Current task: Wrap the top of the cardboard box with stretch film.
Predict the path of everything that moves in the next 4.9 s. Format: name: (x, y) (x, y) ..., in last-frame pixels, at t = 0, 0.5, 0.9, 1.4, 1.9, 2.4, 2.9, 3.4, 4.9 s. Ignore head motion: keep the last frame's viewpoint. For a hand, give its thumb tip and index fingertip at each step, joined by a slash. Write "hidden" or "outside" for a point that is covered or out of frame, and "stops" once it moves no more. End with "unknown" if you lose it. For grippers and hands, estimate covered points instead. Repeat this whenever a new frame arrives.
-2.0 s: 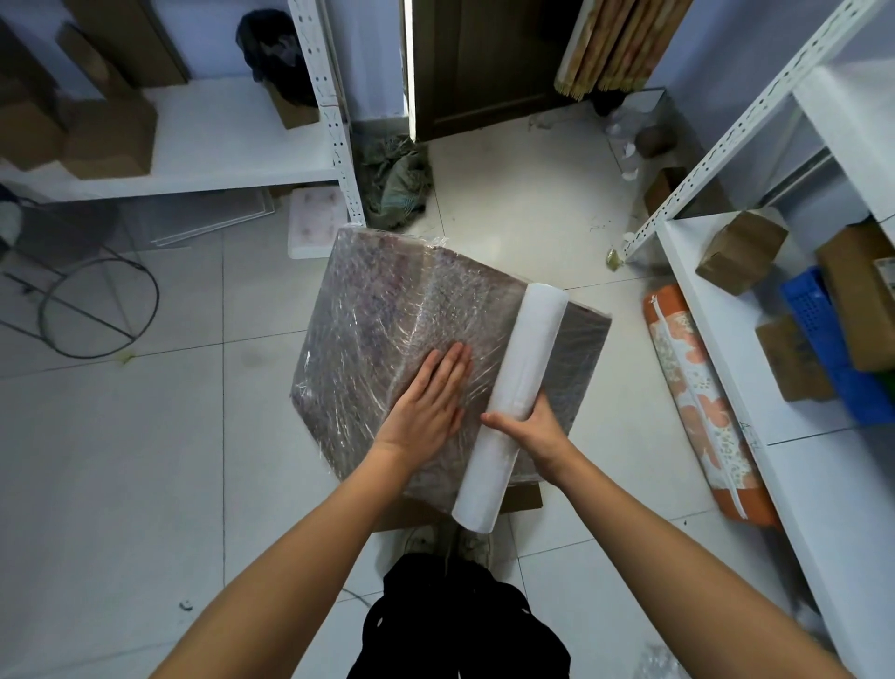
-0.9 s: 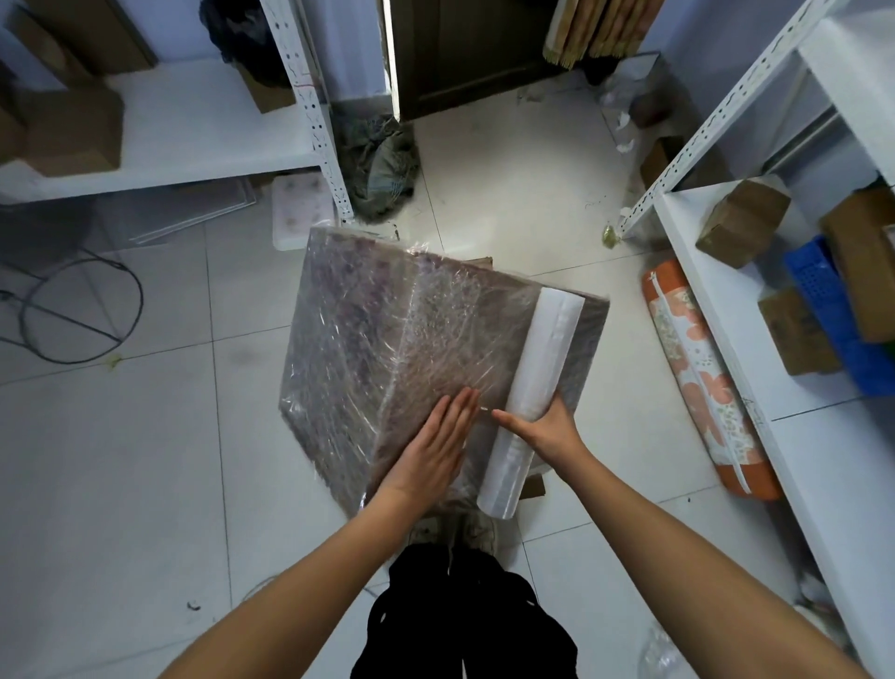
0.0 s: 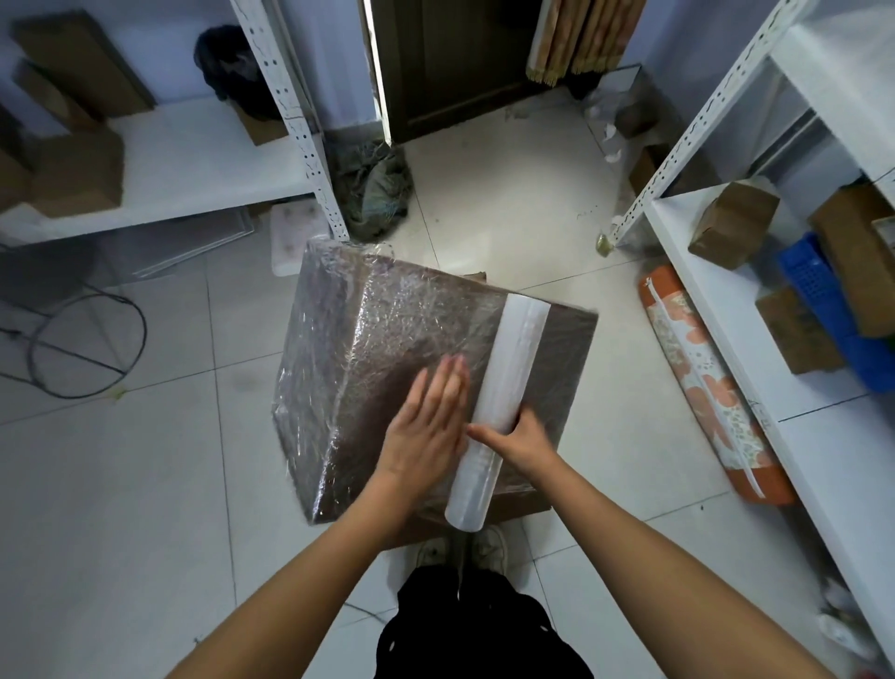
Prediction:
film-wrapped cardboard box: (427, 381) (419, 382) (411, 390) (424, 375) (431, 394) (471, 398) (445, 394) (425, 395) (434, 403)
roll of stretch film: (498, 410) (498, 404) (503, 389) (511, 395) (504, 414) (521, 411) (477, 414) (459, 407) (492, 420)
left hand: (466, 416)/(461, 362) (447, 370)/(434, 318) (448, 368)/(427, 318) (457, 324)/(442, 263) (392, 349)/(310, 317) (388, 343)/(338, 327) (354, 352)/(322, 331) (334, 359)/(275, 335) (403, 414)/(377, 381)
right hand: (467, 428)/(503, 401) (463, 420)/(508, 388) (478, 387)/(507, 377) (485, 396)/(517, 384) (478, 414)/(508, 402) (490, 412)/(526, 393) (443, 418)/(488, 391) (423, 412)/(473, 393) (468, 431)/(493, 383)

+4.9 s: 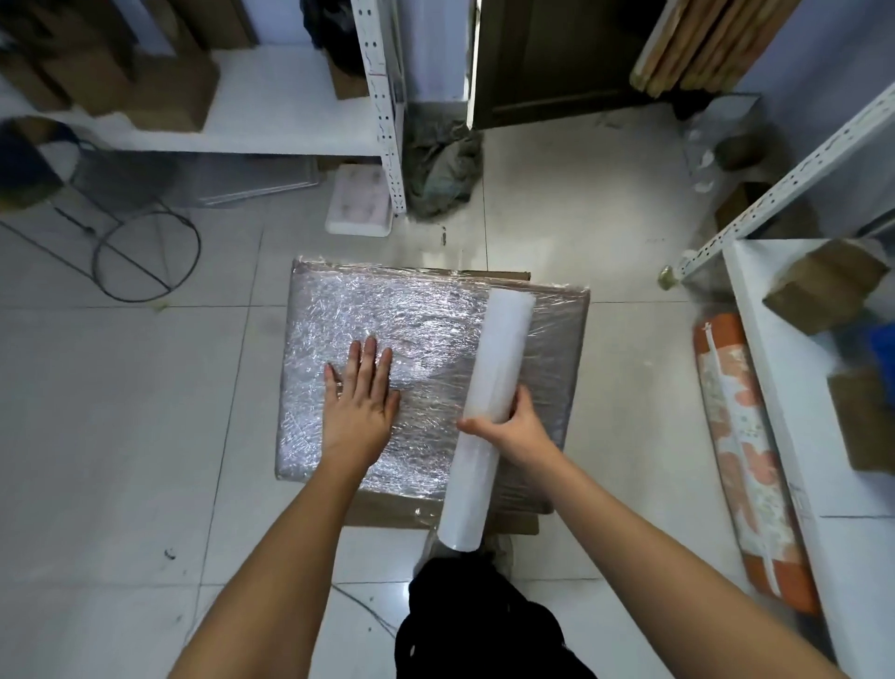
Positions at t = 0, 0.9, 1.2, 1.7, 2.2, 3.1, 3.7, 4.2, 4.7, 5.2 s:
roll of stretch film: (485, 417) (535, 435) (554, 424) (587, 413) (581, 405) (608, 391) (615, 374) (612, 391) (607, 387) (605, 384)
left hand: (395, 386)/(378, 345) (403, 395)/(384, 355) (402, 395)/(383, 355) (408, 395)/(388, 354) (408, 388)/(388, 346) (409, 395)/(389, 358) (407, 403)/(388, 364) (404, 405)/(387, 364) (495, 402)/(490, 350) (533, 375)/(538, 331)
right hand: (455, 421)/(498, 380) (504, 419)/(528, 406) (515, 422)/(561, 393) (533, 398)/(609, 394) (553, 385)/(597, 378) (571, 377)/(630, 363) (587, 353)/(627, 350) (584, 358)/(621, 367) (602, 346)/(606, 361) (601, 344)/(606, 361)

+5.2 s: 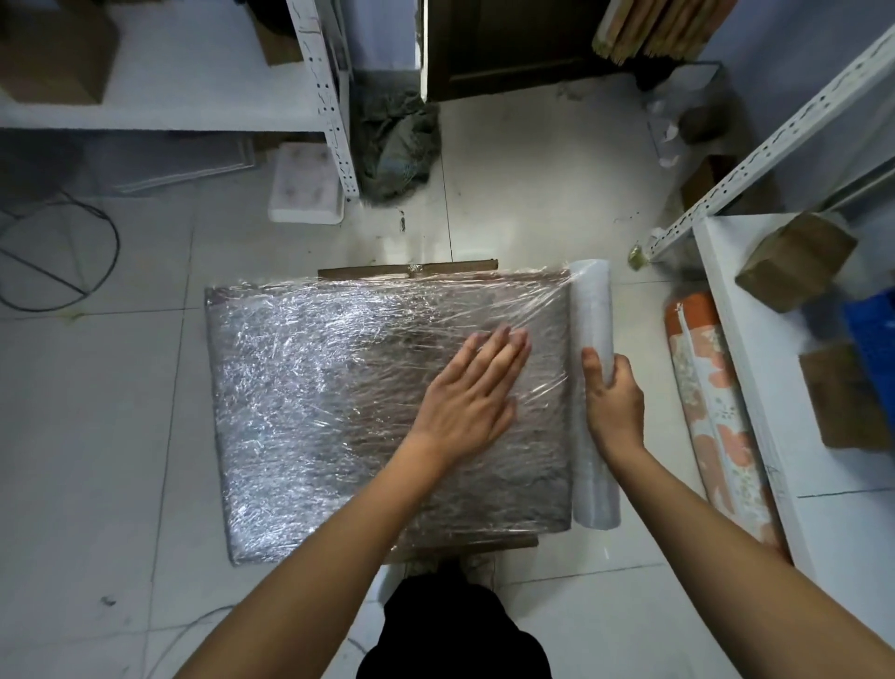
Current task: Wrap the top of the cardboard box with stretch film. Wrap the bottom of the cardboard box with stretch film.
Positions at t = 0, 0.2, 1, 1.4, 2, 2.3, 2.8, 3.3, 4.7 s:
film-wrapped cardboard box: (394, 412) (395, 410) (393, 425) (393, 411) (403, 419) (398, 421) (400, 410) (391, 421) (435, 403)
roll of stretch film: (593, 393) (594, 392) (598, 409) (596, 395) (601, 405) (596, 405) (601, 399) (599, 405) (607, 335)
left hand: (512, 391)/(514, 338) (518, 370)/(517, 314) (578, 403)/(581, 346) (569, 433)/(569, 384) (528, 488)/(529, 438) (434, 487)/(417, 437) (521, 525)/(531, 475) (547, 569)/(574, 507) (601, 381)/(451, 381)
right hand: (588, 349)/(592, 366) (588, 346)/(593, 365) (596, 367)/(596, 376) (593, 351)/(594, 366) (601, 365)/(602, 376) (599, 367)/(599, 377) (603, 362)/(604, 376) (598, 365)/(599, 377) (570, 328)/(577, 315)

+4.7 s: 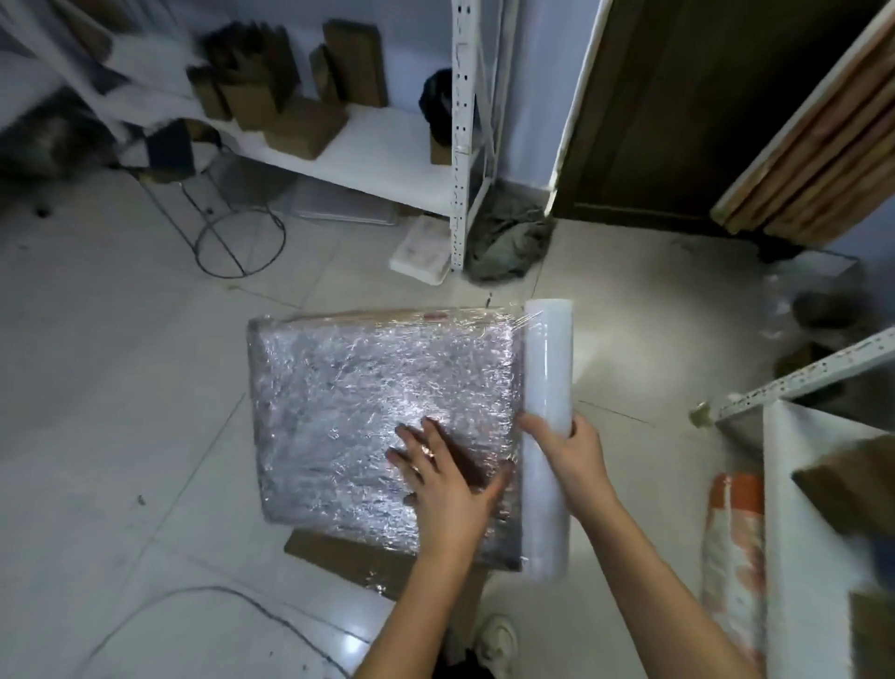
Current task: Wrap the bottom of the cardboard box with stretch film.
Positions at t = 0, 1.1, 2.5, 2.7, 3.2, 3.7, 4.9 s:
film-wrapped cardboard box: (394, 427) (351, 426) (419, 435) (417, 446) (412, 453) (434, 404) (455, 386)
roll of stretch film: (547, 437) (398, 431) (432, 457) (433, 466) (430, 473) (435, 437) (465, 425)
left hand: (516, 464)/(419, 421) (362, 403)/(327, 374) (357, 421)/(308, 422) (352, 430)/(306, 426) (339, 442)/(300, 450) (353, 404)/(316, 410) (384, 376)/(342, 394)
right hand: (518, 418)/(531, 413) (349, 407)/(407, 402) (403, 476)/(435, 431) (387, 499)/(418, 425) (402, 500)/(423, 442) (409, 468)/(425, 414) (443, 456)/(445, 391)

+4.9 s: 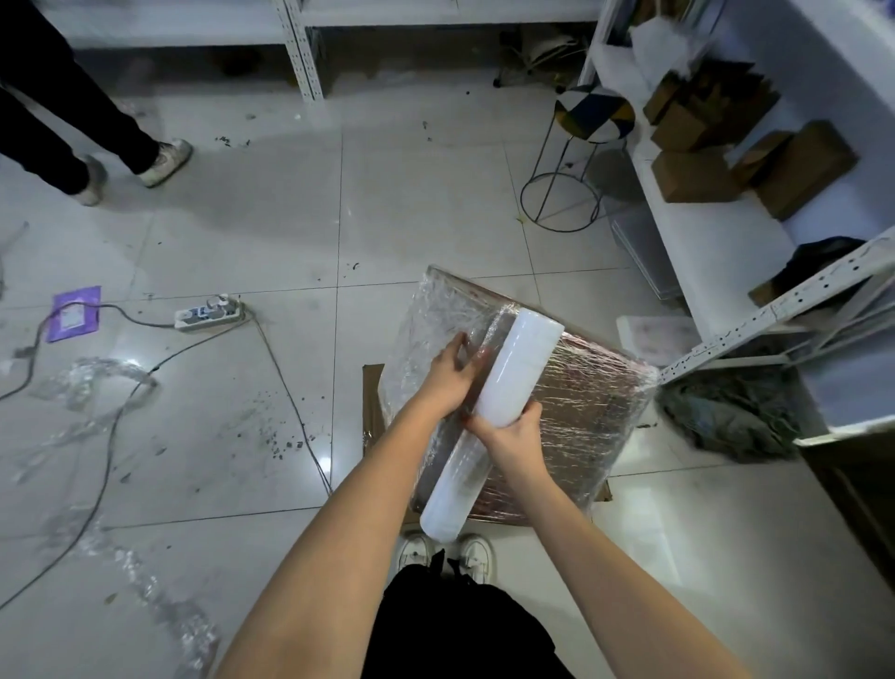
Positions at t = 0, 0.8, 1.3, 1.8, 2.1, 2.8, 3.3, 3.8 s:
film-wrapped cardboard box: (515, 403) (499, 391) (495, 392) (488, 394) (483, 396) (474, 397) (467, 397) (453, 396)
roll of stretch film: (491, 424) (492, 415) (503, 411) (487, 412) (513, 410) (511, 405) (492, 407) (478, 407)
left hand: (491, 347)/(467, 331) (450, 330)/(431, 317) (465, 359)/(424, 318) (438, 360)/(400, 320) (430, 366)/(395, 323) (422, 362)/(379, 306) (442, 363)/(442, 313) (424, 347)/(408, 311)
right hand: (460, 417)/(508, 399) (472, 398)/(503, 383) (469, 385)/(520, 379) (464, 416)/(499, 380) (481, 406)/(526, 384) (484, 391)/(523, 380) (464, 393)/(507, 377) (450, 395)/(489, 382)

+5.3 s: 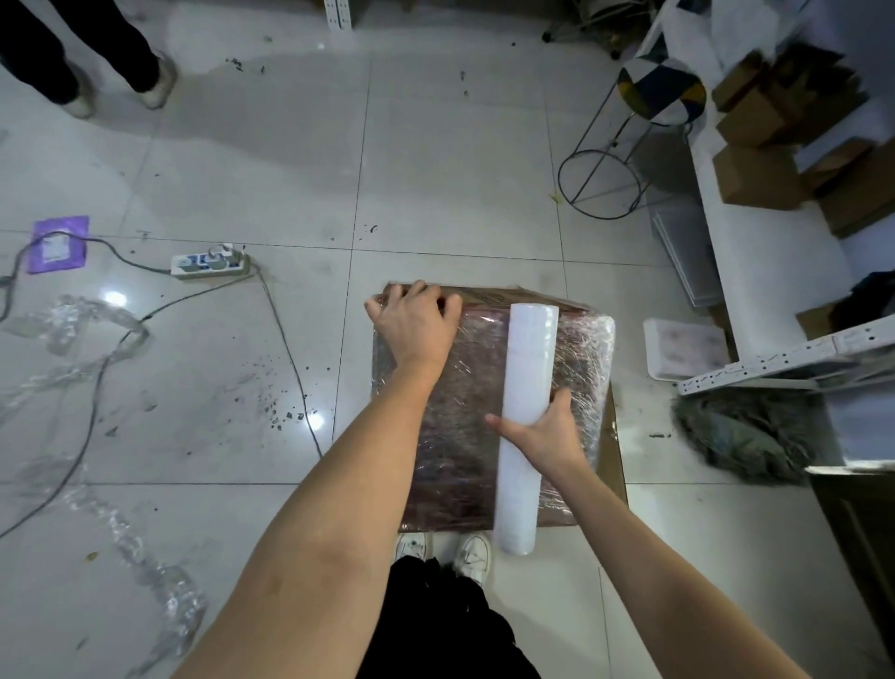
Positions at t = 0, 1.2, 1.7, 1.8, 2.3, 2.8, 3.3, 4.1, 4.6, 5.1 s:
film-wrapped cardboard box: (487, 406) (484, 395) (484, 365) (486, 360) (484, 363) (482, 378) (482, 386) (486, 371) (488, 369) (488, 362)
roll of stretch film: (524, 427) (523, 401) (524, 366) (527, 359) (524, 366) (522, 388) (543, 386) (546, 369) (565, 371) (550, 365)
left hand: (443, 290)/(438, 312) (427, 377)/(404, 338) (442, 422)/(430, 380) (442, 416)/(431, 374) (460, 419)/(449, 382) (431, 423)/(414, 379) (431, 426)/(414, 385) (481, 399)/(465, 357) (498, 401)/(478, 359) (505, 402)/(485, 365)
right hand: (486, 415)/(539, 398) (481, 390)/(528, 365) (486, 350)/(527, 337) (487, 348)/(527, 335) (485, 355)/(529, 337) (498, 394)/(513, 374) (507, 385)/(556, 364) (516, 401)/(562, 371) (539, 360)/(577, 365) (532, 374)/(560, 375)

